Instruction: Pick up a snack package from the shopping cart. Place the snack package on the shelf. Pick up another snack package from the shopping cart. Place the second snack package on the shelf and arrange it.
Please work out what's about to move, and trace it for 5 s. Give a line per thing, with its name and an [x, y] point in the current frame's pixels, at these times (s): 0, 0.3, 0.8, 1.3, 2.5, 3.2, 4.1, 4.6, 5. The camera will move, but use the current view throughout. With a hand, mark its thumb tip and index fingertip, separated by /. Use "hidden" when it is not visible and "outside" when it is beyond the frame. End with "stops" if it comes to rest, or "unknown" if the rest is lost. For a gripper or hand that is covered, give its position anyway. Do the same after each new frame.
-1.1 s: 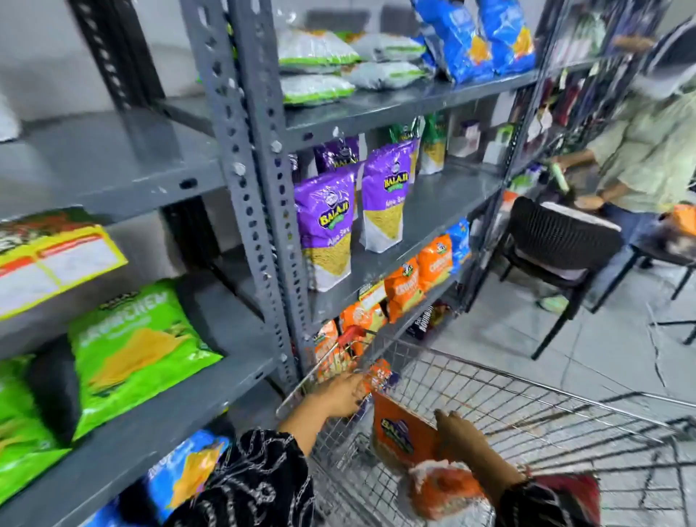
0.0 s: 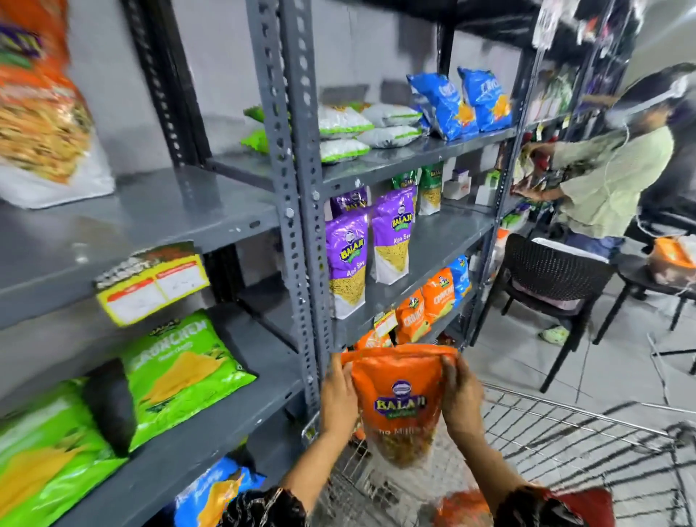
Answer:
orange Balaji Tikha Mitha Mix pouch: [400, 411] [358, 355] [15, 196] outside outside stops
orange Balaji Tikha Mitha Mix pouch: [462, 511] [462, 511] [462, 511] [462, 511] [462, 511] [462, 511] [464, 488] [377, 344] [154, 136]
left hand: [348, 366]/[337, 351] [274, 295]/[275, 304] outside unknown
right hand: [445, 355]/[439, 365] [423, 272]/[418, 294] outside outside [110, 155]/[139, 91] [501, 504]/[491, 450] [516, 446]/[520, 456] [455, 246]/[456, 269] outside

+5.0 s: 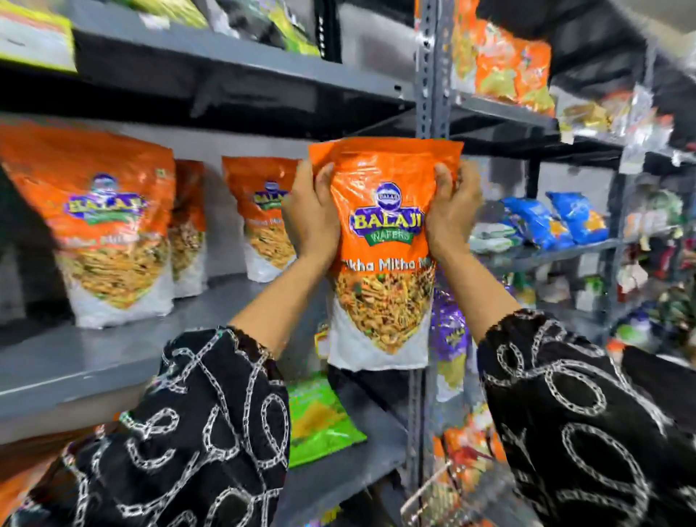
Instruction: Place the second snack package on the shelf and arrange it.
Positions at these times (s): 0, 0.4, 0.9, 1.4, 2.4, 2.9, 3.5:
orange Balaji Tikha Mitha Mix pouch: [106, 228] [106, 228] [106, 228] [106, 229] [152, 231] [141, 235] [141, 235]
orange Balaji Tikha Mitha Mix pouch: [383, 254] [337, 217] [328, 219] [322, 215] [322, 215] [326, 218] [284, 220]
left hand: [320, 166]/[321, 171] [287, 144]/[285, 155] [284, 160]/[273, 166] [145, 235]/[64, 219] [148, 276]/[87, 263] [298, 259]/[265, 243] [305, 282]/[273, 266]
right hand: [444, 166]/[440, 177] [376, 144]/[377, 158] [364, 161]/[364, 165] [220, 247]/[233, 229] [170, 320]/[211, 266] [351, 242]/[379, 242] [288, 269]/[304, 259]

